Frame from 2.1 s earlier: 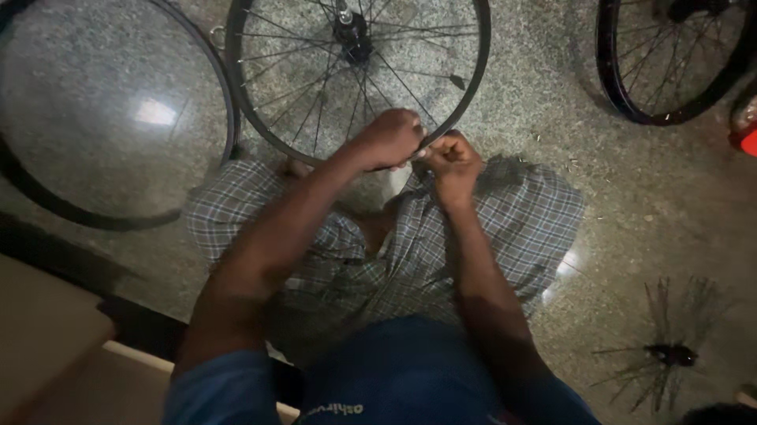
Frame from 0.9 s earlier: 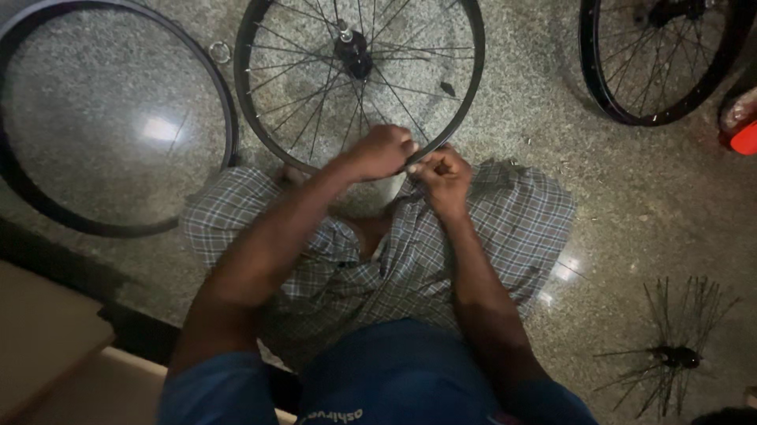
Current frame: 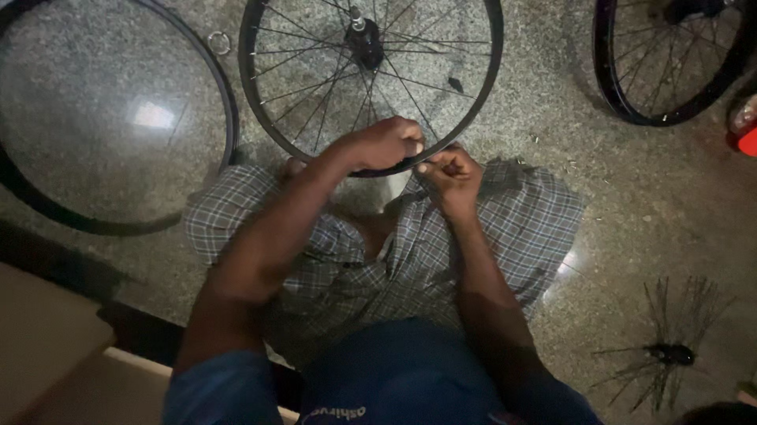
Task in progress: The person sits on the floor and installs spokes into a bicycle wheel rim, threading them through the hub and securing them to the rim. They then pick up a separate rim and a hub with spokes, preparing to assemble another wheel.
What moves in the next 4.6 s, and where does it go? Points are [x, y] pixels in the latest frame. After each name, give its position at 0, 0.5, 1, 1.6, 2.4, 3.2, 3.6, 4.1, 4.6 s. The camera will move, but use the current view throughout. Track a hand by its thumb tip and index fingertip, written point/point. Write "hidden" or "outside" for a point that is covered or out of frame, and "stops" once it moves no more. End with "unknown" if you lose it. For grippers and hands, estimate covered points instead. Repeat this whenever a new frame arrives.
black spoked bicycle wheel: [368, 48] [372, 51] [373, 44] [372, 44] [351, 55] [342, 44] [338, 48] [337, 55] [338, 61]
left hand: [418, 148]/[415, 153] [429, 145]/[414, 153] [416, 151]/[413, 156] [419, 149]/[412, 150] [390, 81]/[382, 94] [370, 50]/[374, 53] [376, 63]/[377, 66] [381, 76]/[391, 79] [375, 85]/[386, 91]
right hand: [424, 167]/[433, 161] [425, 167]/[432, 163] [423, 170]/[429, 166] [421, 167]/[427, 164] [425, 139]/[430, 147] [410, 148]/[417, 159] [408, 150]/[414, 165] [416, 150]/[416, 169] [418, 150]/[418, 168]

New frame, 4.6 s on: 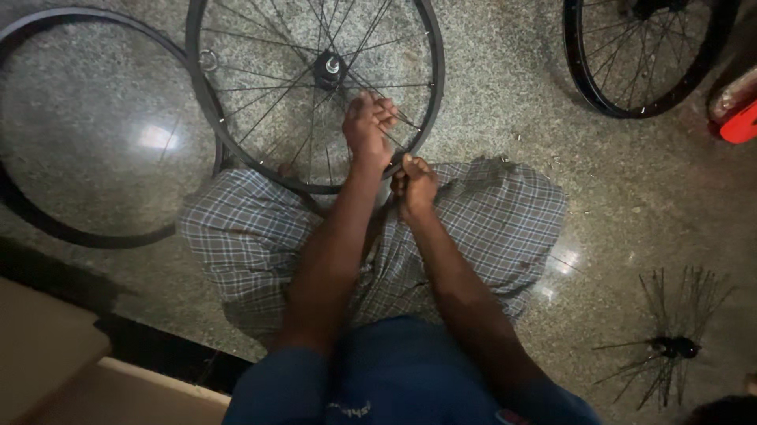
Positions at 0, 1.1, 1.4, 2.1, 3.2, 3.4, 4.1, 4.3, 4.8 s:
black spoked bicycle wheel: [325, 71] [336, 68] [327, 66] [334, 61] stops
left hand: [362, 94]/[373, 98] [400, 153]/[392, 145] [396, 140]/[388, 135] [407, 134]/[398, 120] [404, 131]/[399, 120] [405, 130]/[402, 118] [405, 133]/[394, 119] [404, 132]/[388, 117] [411, 140]/[397, 146]
right hand: [407, 156]/[407, 173] [439, 152]/[438, 152] [441, 153]/[441, 148] [447, 148]/[443, 138] [416, 158]/[416, 155] [413, 161]/[414, 159] [412, 161]/[423, 157] [407, 156]/[416, 156] [411, 160]/[415, 156]

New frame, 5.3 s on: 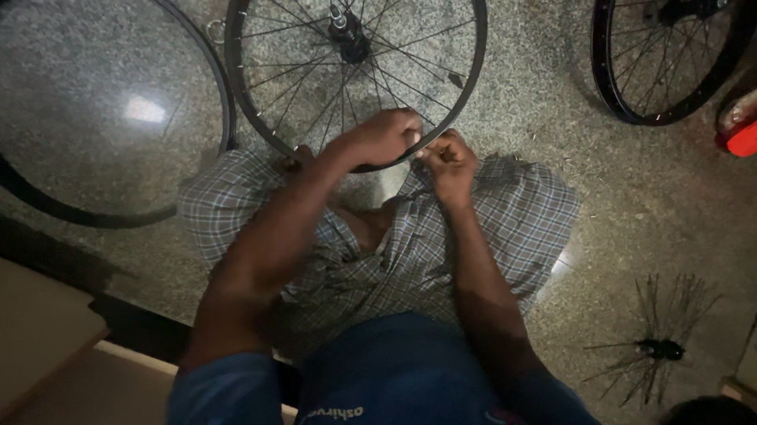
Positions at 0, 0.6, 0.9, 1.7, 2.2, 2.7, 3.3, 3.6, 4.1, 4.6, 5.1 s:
left hand: [419, 137]/[416, 138] [412, 140]/[411, 143] [422, 137]/[411, 141] [382, 123]/[387, 100] [411, 133]/[412, 129] [419, 125]/[417, 134] [419, 129]/[416, 139] [418, 131]/[414, 136] [415, 128]/[413, 139] [415, 129]/[413, 137] [412, 139]/[409, 148]
right hand: [422, 151]/[427, 147] [425, 153]/[429, 150] [451, 144]/[449, 143] [460, 131]/[458, 124] [452, 137]/[452, 136] [452, 143]/[449, 138] [437, 151]/[437, 145] [426, 151]/[429, 150] [427, 149]/[431, 147] [426, 148]/[431, 147] [415, 153]/[422, 148]

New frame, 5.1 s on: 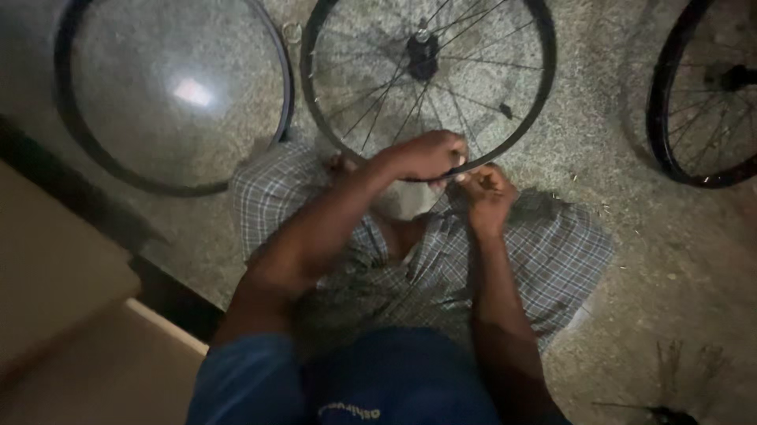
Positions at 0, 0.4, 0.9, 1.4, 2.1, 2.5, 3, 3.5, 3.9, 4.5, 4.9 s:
left hand: [462, 161]/[458, 170] [469, 158]/[467, 158] [474, 154]/[458, 160] [474, 157]/[470, 159] [480, 153]/[469, 155] [476, 153]/[462, 158] [473, 154]/[456, 164] [465, 159]/[461, 161] [467, 152]/[457, 154] [459, 154]/[444, 149] [412, 32]/[418, 25]
right hand: [460, 176]/[467, 172] [467, 176]/[474, 173] [466, 177]/[473, 173] [476, 173]/[478, 168] [473, 174]/[475, 172] [470, 174]/[472, 173] [469, 177]/[474, 172] [461, 179]/[468, 175] [513, 175]/[513, 165] [510, 151]/[508, 152] [486, 159]/[488, 162]

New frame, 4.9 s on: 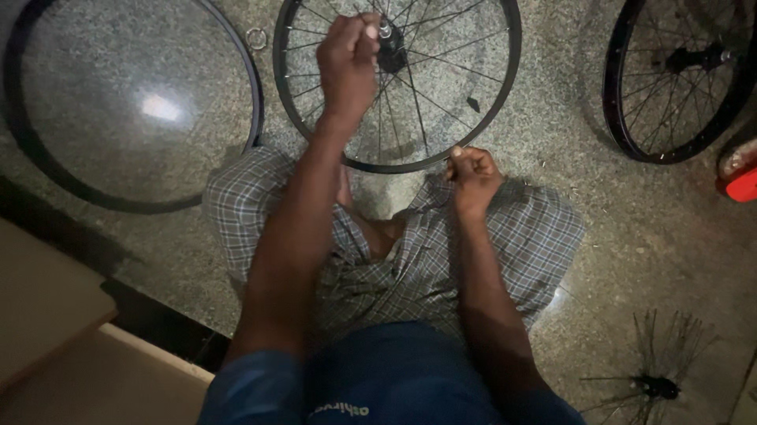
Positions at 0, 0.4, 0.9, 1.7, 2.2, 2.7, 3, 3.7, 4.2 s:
left hand: [372, 27]/[379, 19] [432, 130]/[441, 126] [413, 102]/[385, 72] [420, 86]/[418, 74] [421, 107]/[420, 107] [445, 140]/[435, 134] stops
right hand: [458, 150]/[460, 153] [451, 152]/[453, 155] [439, 157]/[439, 161] [438, 155]/[438, 159] [437, 155]/[438, 160] [441, 161]/[442, 162] [455, 165]/[454, 158] [446, 164]/[448, 165] [448, 165]/[453, 163]

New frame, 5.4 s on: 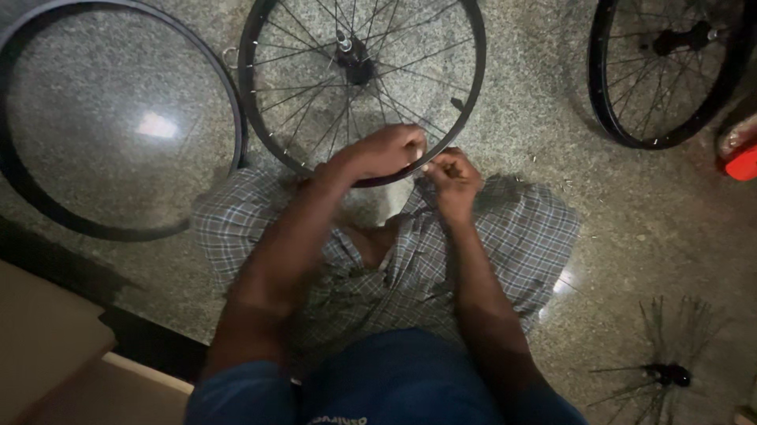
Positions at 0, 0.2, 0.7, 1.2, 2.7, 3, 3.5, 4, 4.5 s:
left hand: [422, 151]/[417, 153] [427, 148]/[417, 152] [421, 152]/[414, 157] [424, 153]/[415, 155] [426, 149]/[423, 138] [427, 134]/[418, 129] [417, 144]/[414, 140] [426, 137]/[421, 138] [426, 137]/[424, 143]
right hand: [428, 166]/[434, 165] [428, 167]/[433, 165] [426, 170]/[433, 169] [423, 170]/[440, 158] [427, 168]/[445, 137] [483, 153]/[480, 142] [541, 142]/[547, 143] [524, 131]/[523, 130] [439, 158]/[441, 153]

